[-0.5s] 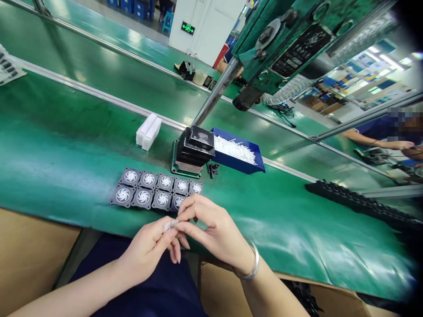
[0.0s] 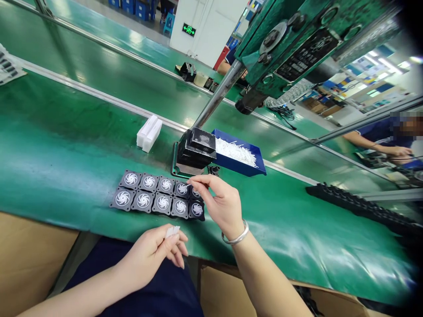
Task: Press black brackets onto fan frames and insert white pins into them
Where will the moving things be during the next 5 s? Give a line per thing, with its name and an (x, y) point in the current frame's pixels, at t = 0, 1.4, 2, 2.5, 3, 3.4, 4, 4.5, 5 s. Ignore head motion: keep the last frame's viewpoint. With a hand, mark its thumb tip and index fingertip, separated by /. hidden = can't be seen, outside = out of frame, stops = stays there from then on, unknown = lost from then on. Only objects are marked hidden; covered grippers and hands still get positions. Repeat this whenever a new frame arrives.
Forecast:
bunch of white pins: (172, 232) (169, 231) (168, 229) (167, 231) (159, 227) (159, 227) (155, 227) (152, 227) (151, 227)
left hand: (182, 232)/(186, 243) (179, 232)/(183, 245) (178, 229)/(183, 237) (177, 234)/(183, 252) (167, 227)/(172, 238) (166, 226)/(174, 238) (163, 229)/(170, 244) (160, 227)/(168, 237) (156, 225)/(167, 236)
right hand: (194, 183)/(190, 182) (193, 201)/(189, 201) (184, 208)/(187, 206) (169, 232)/(175, 234) (185, 179)/(181, 177) (170, 178)/(167, 179) (161, 225)/(160, 226) (173, 198)/(168, 199) (174, 197)/(182, 189)

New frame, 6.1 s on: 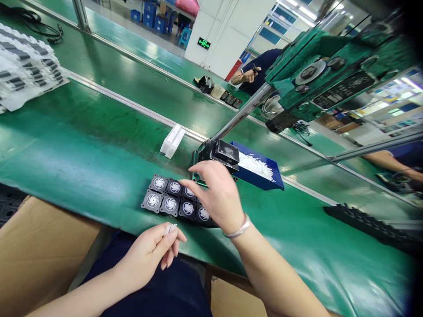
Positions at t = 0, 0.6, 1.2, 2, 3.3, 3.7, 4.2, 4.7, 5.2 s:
bunch of white pins: (171, 229) (161, 224) (162, 226) (160, 226) (153, 224) stops
left hand: (179, 227)/(183, 242) (169, 224)/(179, 233) (170, 226)/(177, 237) (167, 226)/(175, 236) (157, 223)/(167, 233) (157, 222)/(167, 233) (155, 224)/(159, 243) (156, 223)/(167, 232) (158, 225)/(167, 234)
right hand: (184, 181)/(190, 177) (187, 203)/(185, 207) (179, 199)/(174, 198) (174, 199)/(172, 202) (164, 175)/(161, 176) (162, 177)/(162, 179) (148, 224)/(145, 217) (161, 193)/(157, 194) (166, 189)/(174, 183)

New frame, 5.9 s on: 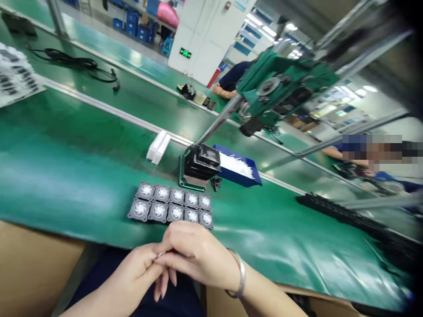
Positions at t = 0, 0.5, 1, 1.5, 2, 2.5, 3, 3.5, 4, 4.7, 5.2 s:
bunch of white pins: (161, 255) (245, 158) hidden hidden hidden hidden hidden hidden hidden hidden hidden
batch of black fan frames with white impellers: (172, 204) (172, 204) (172, 204) (161, 197) (161, 192) stops
black fan frame with white impeller: (206, 219) (206, 219) (206, 219) (195, 212) (193, 206) (205, 223) (208, 229) (202, 230) (196, 231) (206, 173) (205, 151)
black plastic bracket: (215, 184) (215, 184) (215, 184) (215, 184) (217, 178) (209, 217) (207, 219) (208, 230) (201, 231) (207, 168) (211, 145)
left hand: (174, 257)/(171, 281) (202, 258)/(202, 264) unknown
right hand: (158, 263)/(157, 256) (243, 152)/(244, 162) (239, 167)/(237, 158) (174, 227)/(188, 181) (221, 176)/(223, 174) (218, 220)/(217, 211) (217, 220)/(216, 216) (230, 232)/(232, 225) (217, 231)/(220, 223) (350, 147)/(351, 130) unknown

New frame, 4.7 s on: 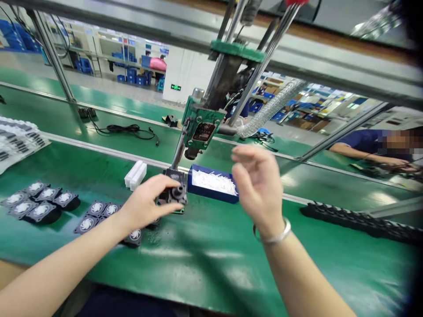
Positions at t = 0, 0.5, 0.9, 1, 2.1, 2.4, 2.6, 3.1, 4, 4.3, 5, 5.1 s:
black fan frame with white impeller: (173, 196) (179, 175) (177, 172) (178, 172) (288, 225) stops
black plastic bracket: (177, 191) (185, 169) (183, 166) (184, 167) (295, 222) stops
green manual lever press: (196, 144) hidden hidden hidden hidden (173, 142) (168, 142) (170, 138) (169, 137) (170, 136) (173, 136) (173, 137)
left hand: (180, 208)/(180, 191) (188, 176)/(184, 165) stops

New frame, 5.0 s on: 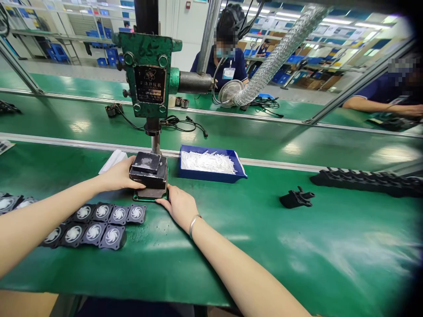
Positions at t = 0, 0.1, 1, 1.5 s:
left hand: (145, 186)/(144, 163) (145, 186)/(144, 163) (149, 181)/(146, 155) (150, 181)/(147, 154)

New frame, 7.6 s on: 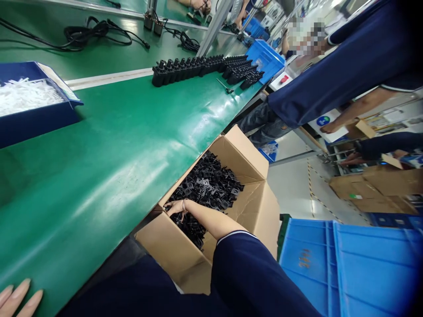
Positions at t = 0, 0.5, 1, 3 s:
handful of black plastic brackets: hidden (186, 213) (199, 172) outside
right hand: (166, 217)/(163, 210) (183, 201)/(181, 204) (192, 169)/(188, 155) unknown

